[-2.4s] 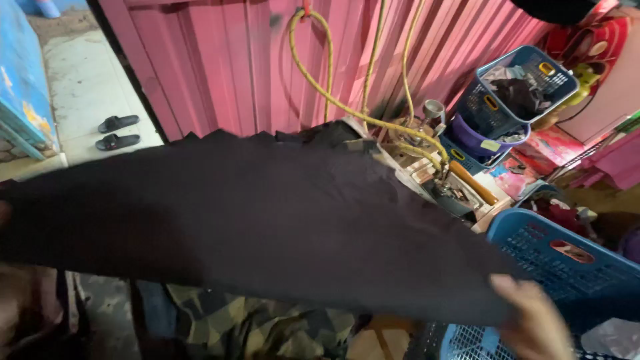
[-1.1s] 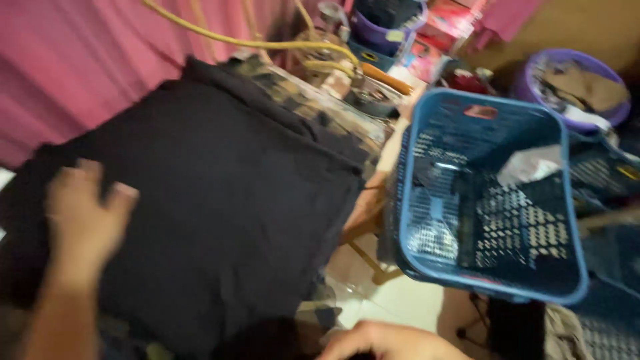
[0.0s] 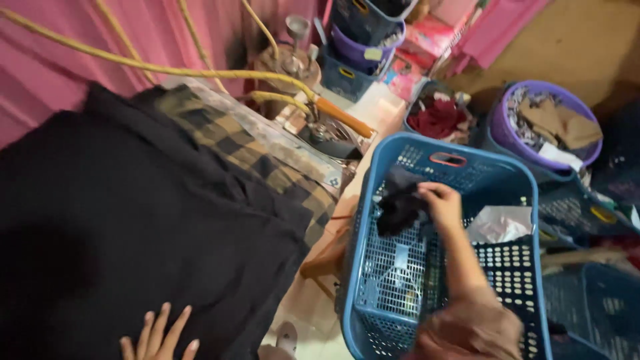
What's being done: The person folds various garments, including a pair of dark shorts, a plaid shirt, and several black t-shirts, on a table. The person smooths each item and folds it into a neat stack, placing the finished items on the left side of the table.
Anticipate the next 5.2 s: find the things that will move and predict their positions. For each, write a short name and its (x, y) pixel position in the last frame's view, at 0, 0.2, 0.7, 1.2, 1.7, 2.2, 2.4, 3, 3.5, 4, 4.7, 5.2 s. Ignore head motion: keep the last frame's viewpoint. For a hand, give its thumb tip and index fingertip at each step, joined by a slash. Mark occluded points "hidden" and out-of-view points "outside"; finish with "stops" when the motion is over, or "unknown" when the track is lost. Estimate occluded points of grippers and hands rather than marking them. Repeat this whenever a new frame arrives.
dark gray boxer shorts: (402, 205) (388, 216) (145, 356) outside outside outside outside outside outside outside outside outside
left hand: (197, 333)/(186, 309) (238, 310)/(224, 278) outside outside outside outside outside outside outside unknown
right hand: (419, 192)/(417, 188) (400, 189)/(395, 182) (219, 237)/(212, 214) (168, 329)/(154, 295) outside outside outside/(185, 357) (180, 310)/(179, 281) (102, 300)/(31, 334) outside outside (148, 172)/(144, 157)

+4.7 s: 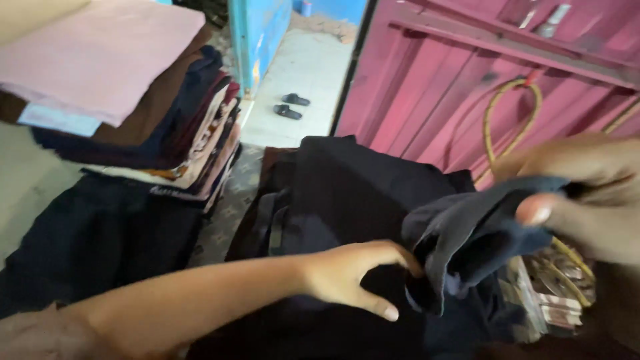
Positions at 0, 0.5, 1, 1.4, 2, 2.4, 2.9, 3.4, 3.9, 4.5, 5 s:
dark gray boxer shorts: (475, 235) (435, 267) (350, 168) (377, 232) (398, 203) (389, 253) (376, 193) (410, 271) (419, 266) (420, 272) (372, 270)
left hand: (391, 319)/(412, 275) (290, 197)/(291, 183) (231, 106)/(236, 92) (201, 99)/(212, 99) (212, 145)/(213, 133) (277, 133)/(282, 126) (425, 217)/(429, 189) (386, 210)/(392, 201) (359, 306)/(388, 303) (396, 255)/(378, 228) (328, 281)/(323, 282)
right hand: (512, 214)/(505, 207) (614, 208)/(613, 199) (535, 224)/(534, 214) (562, 228)/(562, 220) (587, 248)/(591, 241) (549, 207)/(562, 176) (426, 220)/(435, 176) (479, 229)/(509, 175) (473, 359)/(454, 321) (460, 283)/(476, 275) (408, 263)/(411, 257)

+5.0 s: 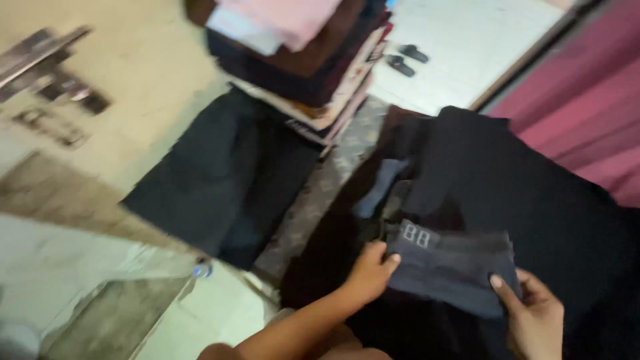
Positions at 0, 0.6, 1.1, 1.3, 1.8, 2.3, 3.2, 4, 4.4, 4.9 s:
dark gray boxer shorts: (450, 268) (274, 254) (244, 233) (255, 228) (247, 229) (238, 213) stops
left hand: (398, 257)/(389, 254) (259, 251)/(279, 238) (239, 270)/(247, 265) (247, 270)/(253, 273) (239, 273)/(243, 278) (274, 232)/(246, 202) (207, 235)/(176, 217) (366, 270)/(373, 232) (427, 325)/(446, 300) (423, 341)/(449, 318)
right hand: (495, 280)/(500, 274) (339, 215)/(323, 213) (292, 194)/(290, 183) (301, 192)/(301, 183) (292, 200)/(291, 181) (255, 204)/(237, 184) (246, 216)/(230, 196) (392, 345)/(420, 318) outside outside

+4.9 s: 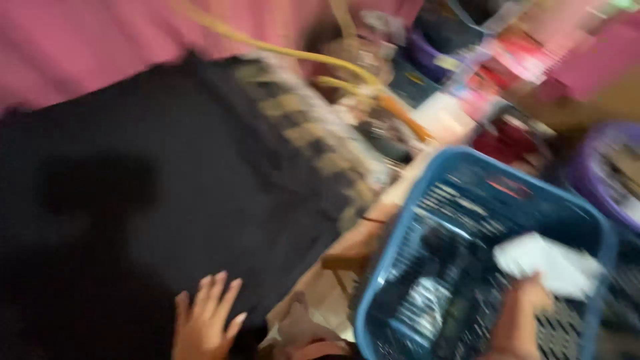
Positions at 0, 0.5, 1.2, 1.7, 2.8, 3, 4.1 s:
clear plastic pouch with paper slip: (548, 265) outside outside outside outside outside outside
left hand: (243, 313)/(237, 275) outside/(147, 359) outside outside outside outside outside

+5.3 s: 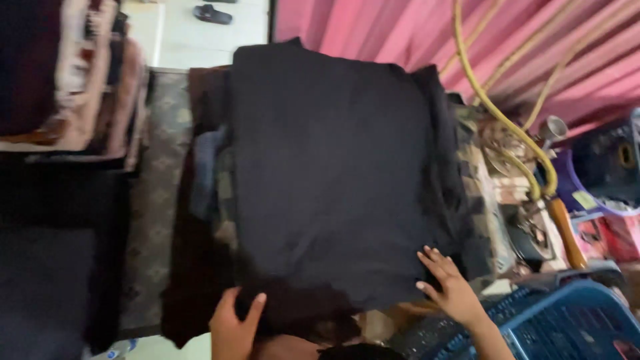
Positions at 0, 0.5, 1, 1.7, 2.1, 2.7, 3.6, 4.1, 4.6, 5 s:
black t-shirt: (335, 180) (339, 191) (358, 199) (342, 160) (396, 104) (345, 184) (336, 188) (343, 175) (349, 220) (351, 217)
left hand: (257, 291)/(238, 287) (238, 310)/(234, 286) (226, 344)/(212, 337) (251, 221)/(227, 216) (200, 100)/(203, 112) (232, 224)/(224, 228) (226, 187)/(195, 166) (243, 126)/(239, 117) (209, 205)/(237, 203) (241, 152)/(223, 165)
right hand: (420, 283)/(422, 252) (430, 269)/(423, 248) (533, 326)/(516, 299) (461, 215)/(463, 207) (592, 115)/(577, 105) (471, 232)/(468, 226) (459, 175)/(479, 155) (454, 123)/(454, 115) (477, 215)/(472, 208) (475, 172)/(478, 174)

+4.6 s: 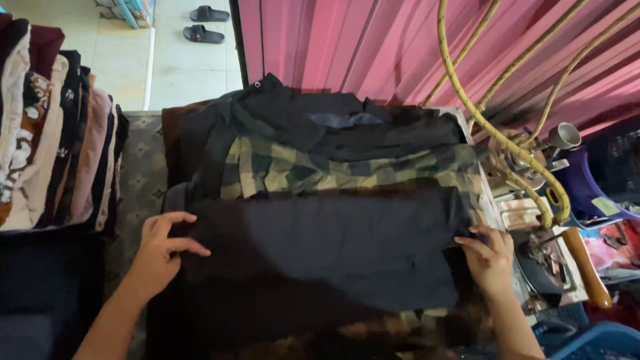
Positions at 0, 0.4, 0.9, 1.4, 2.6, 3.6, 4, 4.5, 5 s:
black t-shirt: (325, 260) (330, 252) (318, 259) (330, 251) (288, 281) (302, 259) (280, 284) (305, 255) (311, 256)
left hand: (175, 256)/(204, 252) (209, 195)/(191, 209) (212, 215)/(188, 195) (279, 235)/(263, 204) (251, 247)/(261, 245) (262, 211)/(259, 203) (246, 224)/(260, 201) (261, 238)/(245, 225) (252, 273)/(233, 267)
right hand: (464, 245)/(457, 239) (462, 195)/(467, 196) (435, 200)/(454, 190) (412, 230)/(435, 208) (293, 289)/(282, 259) (250, 338)/(251, 297) (370, 303)/(352, 291) (368, 248)/(368, 241) (368, 291)/(376, 298)

